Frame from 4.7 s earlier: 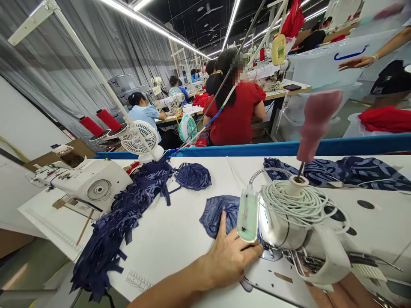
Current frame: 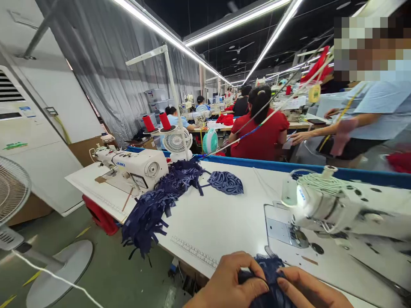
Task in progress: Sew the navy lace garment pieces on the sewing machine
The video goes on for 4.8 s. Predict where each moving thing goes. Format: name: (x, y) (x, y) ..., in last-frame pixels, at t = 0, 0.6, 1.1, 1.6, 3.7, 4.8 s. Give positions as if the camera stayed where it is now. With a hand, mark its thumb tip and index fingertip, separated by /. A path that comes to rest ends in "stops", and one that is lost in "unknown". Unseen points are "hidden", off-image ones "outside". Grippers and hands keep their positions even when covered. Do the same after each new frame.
navy lace garment piece: (266, 282) (291, 306) (287, 301) (250, 278) (280, 271) (280, 271)
left hand: (270, 291)/(266, 289) (295, 297)/(291, 295) (289, 294)/(288, 288) (242, 251)/(249, 257) (291, 248)/(288, 247) (291, 248)/(290, 245)

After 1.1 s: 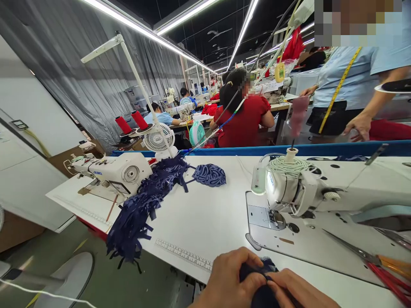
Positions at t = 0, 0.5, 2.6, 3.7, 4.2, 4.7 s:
navy lace garment piece: (260, 285) (223, 271) (260, 253) stops
left hand: (261, 278)/(262, 272) (216, 245)/(222, 250) (268, 230)/(266, 229) (268, 230)/(268, 227) (271, 233)/(271, 231) (270, 231)/(264, 225)

